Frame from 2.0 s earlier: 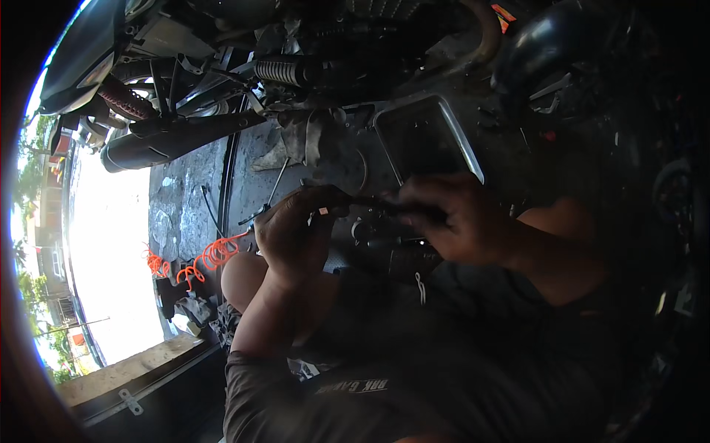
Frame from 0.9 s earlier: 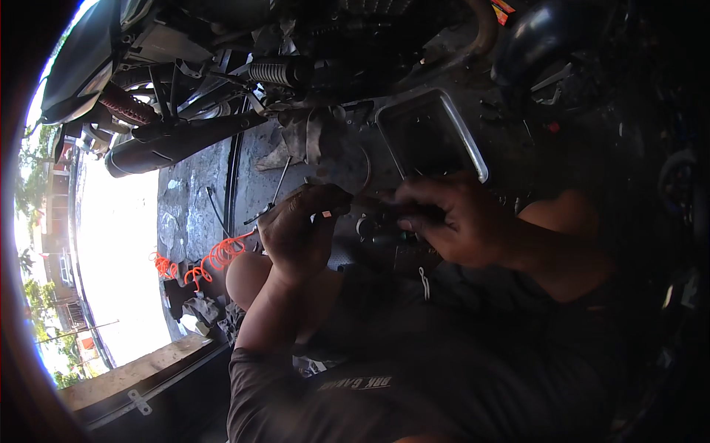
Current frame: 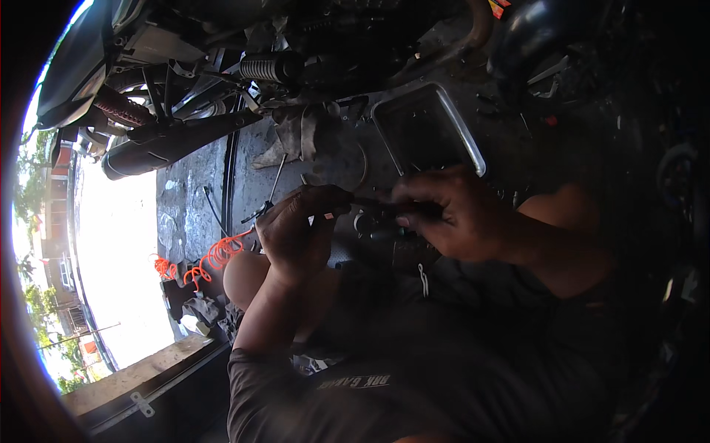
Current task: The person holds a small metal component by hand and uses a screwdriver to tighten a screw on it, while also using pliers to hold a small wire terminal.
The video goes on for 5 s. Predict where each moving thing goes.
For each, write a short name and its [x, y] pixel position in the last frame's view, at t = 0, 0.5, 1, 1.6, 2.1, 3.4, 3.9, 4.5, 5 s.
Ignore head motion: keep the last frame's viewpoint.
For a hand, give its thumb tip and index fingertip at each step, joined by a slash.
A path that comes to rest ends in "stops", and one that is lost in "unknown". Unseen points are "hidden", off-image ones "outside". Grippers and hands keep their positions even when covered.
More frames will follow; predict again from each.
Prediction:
flat metal file with red handle: [408, 209] [409, 200] [407, 203] [416, 220] [408, 210] [411, 215] [405, 209] [406, 204] [422, 228]

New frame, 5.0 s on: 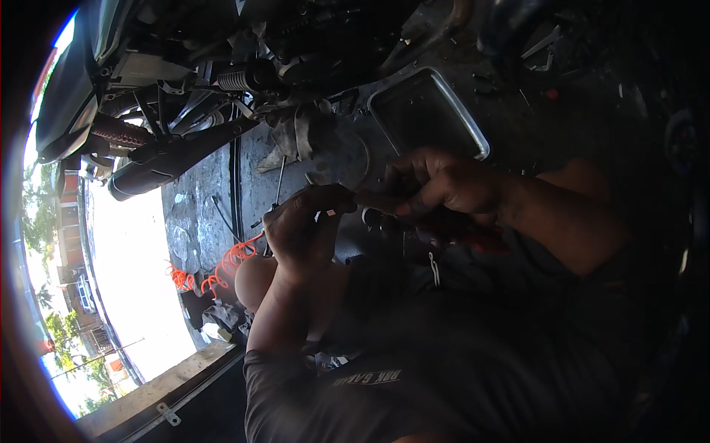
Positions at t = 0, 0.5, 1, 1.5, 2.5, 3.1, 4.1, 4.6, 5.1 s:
flat metal file with red handle: [422, 217] [398, 198] [408, 198] [402, 198] [381, 193] [404, 189] hidden hidden [401, 198]
left hand: [336, 200]/[339, 194] [339, 198]/[347, 194] [341, 202]/[345, 191] [341, 201]/[345, 192] [337, 198]/[342, 189] [338, 194]/[343, 185] [362, 194]/[355, 172] [345, 202]/[345, 186] [338, 202]/[343, 189]
right hand: [400, 214]/[390, 203] [397, 205]/[386, 203] [410, 220]/[382, 201] [401, 211]/[380, 195] [398, 200]/[378, 191] [400, 204]/[384, 190] [429, 182]/[415, 163] [407, 202]/[390, 187] [397, 212]/[384, 198]

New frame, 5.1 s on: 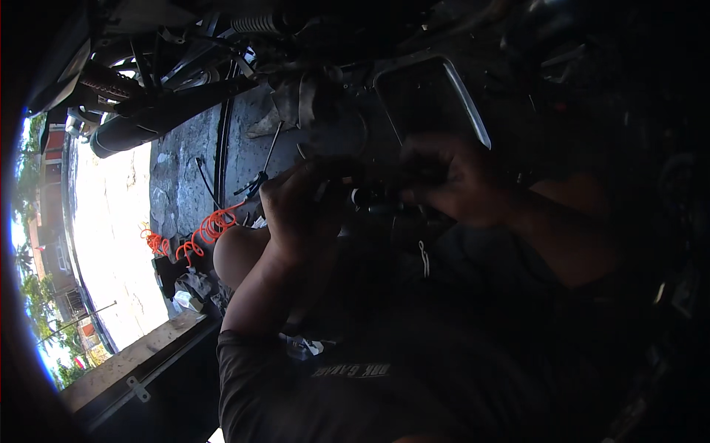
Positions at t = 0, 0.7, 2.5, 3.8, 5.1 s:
flat metal file with red handle: [413, 181] [435, 190] [467, 182] [488, 160] [455, 155]
small brass metal component: hidden hidden [401, 186] hidden [365, 138]
left hand: [343, 175]/[351, 162] [306, 144]/[307, 136] [383, 190]/[386, 178] [371, 331]/[386, 321] [339, 147]/[346, 131]
right hand: [406, 195]/[394, 178] [416, 190]/[397, 159] [429, 163]/[421, 148] [481, 113]/[473, 101] [411, 157]/[403, 132]

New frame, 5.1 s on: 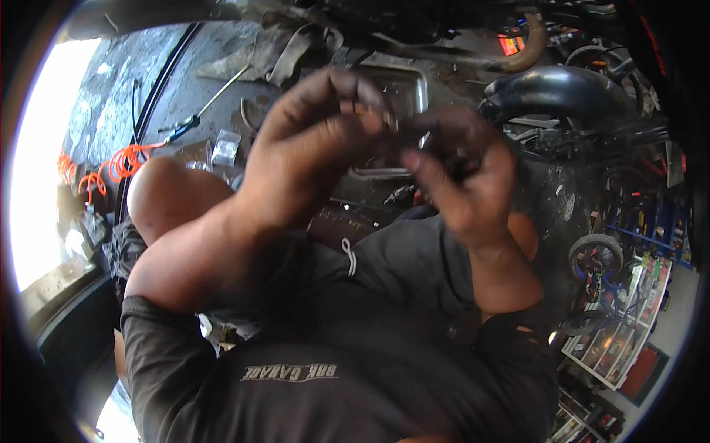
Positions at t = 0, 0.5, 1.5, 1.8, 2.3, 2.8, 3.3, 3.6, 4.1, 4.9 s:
flat metal file with red handle: [444, 172] hidden hidden hidden hidden hidden [362, 225] stops
small brass metal component: [388, 120] hidden hidden hidden [188, 25] [228, 24] [361, 108] [379, 130] [380, 132] hidden
small black cylindrical part: hidden hidden [319, 160] [318, 162] [314, 157] [329, 138] [429, 152] [447, 164] [444, 158] hidden
left hand: [358, 117]/[367, 103] [196, 20]/outside [145, 84]/[157, 60] [163, 35]/[176, 13] [171, 43]/[170, 19] [211, 35]/[208, 14] [343, 121]/[344, 99] [355, 141]/[353, 118] [363, 145]/[356, 128] [348, 144]/[347, 126]
right hand: [407, 157]/[410, 130] [358, 202]/[355, 179] [321, 166]/[324, 160] [322, 167]/[325, 163] [318, 163]/[323, 158] [320, 150]/[326, 140] [399, 158]/[419, 129] [409, 160]/[432, 139] [405, 154]/[420, 137] [400, 147]/[409, 124]

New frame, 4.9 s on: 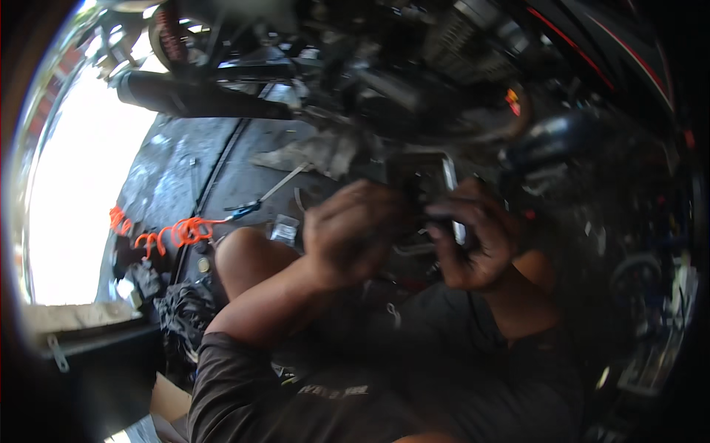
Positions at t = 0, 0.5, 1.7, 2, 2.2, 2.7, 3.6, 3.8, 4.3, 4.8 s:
left hand: [405, 224]/[406, 214] [422, 222]/[424, 209] [431, 230]/[432, 214] [445, 229]/[447, 214] [413, 231]/[410, 212] [425, 237]/[425, 216] [426, 240]/[426, 228] [426, 239]/[425, 230] [425, 239]/[428, 226] [423, 233]/[424, 222]
right hand: [438, 224]/[441, 210] [444, 218]/[448, 209] [461, 225]/[458, 209] [470, 226]/[470, 212] [438, 221]/[441, 210] [450, 231]/[457, 222] [446, 231]/[454, 222] [446, 230]/[453, 220] [443, 229]/[451, 220] [442, 221]/[447, 213]

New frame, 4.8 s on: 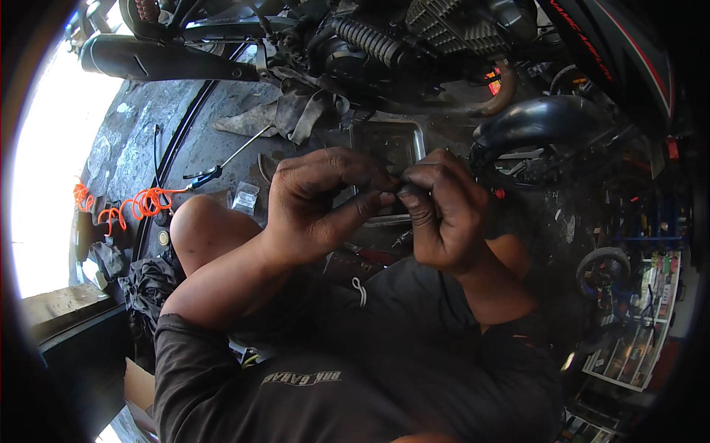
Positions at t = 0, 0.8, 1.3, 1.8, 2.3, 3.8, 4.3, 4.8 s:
small brass metal component: [397, 188] [402, 194] [403, 186] [400, 187] [385, 179] [388, 185] [390, 191] [398, 196]
left hand: [379, 200]/[380, 188] [389, 206]/[353, 154] [372, 198]/[344, 159] [381, 201]/[349, 156] [373, 190]/[353, 156] [375, 195]/[359, 141] [373, 203]/[354, 148] [380, 205]/[366, 154]
right hand: [401, 187]/[406, 178] [404, 197]/[411, 183] [409, 190]/[408, 180] [407, 186]/[410, 176] [397, 191]/[407, 177] [402, 199]/[403, 188] [400, 202]/[398, 190] [409, 202]/[404, 187]

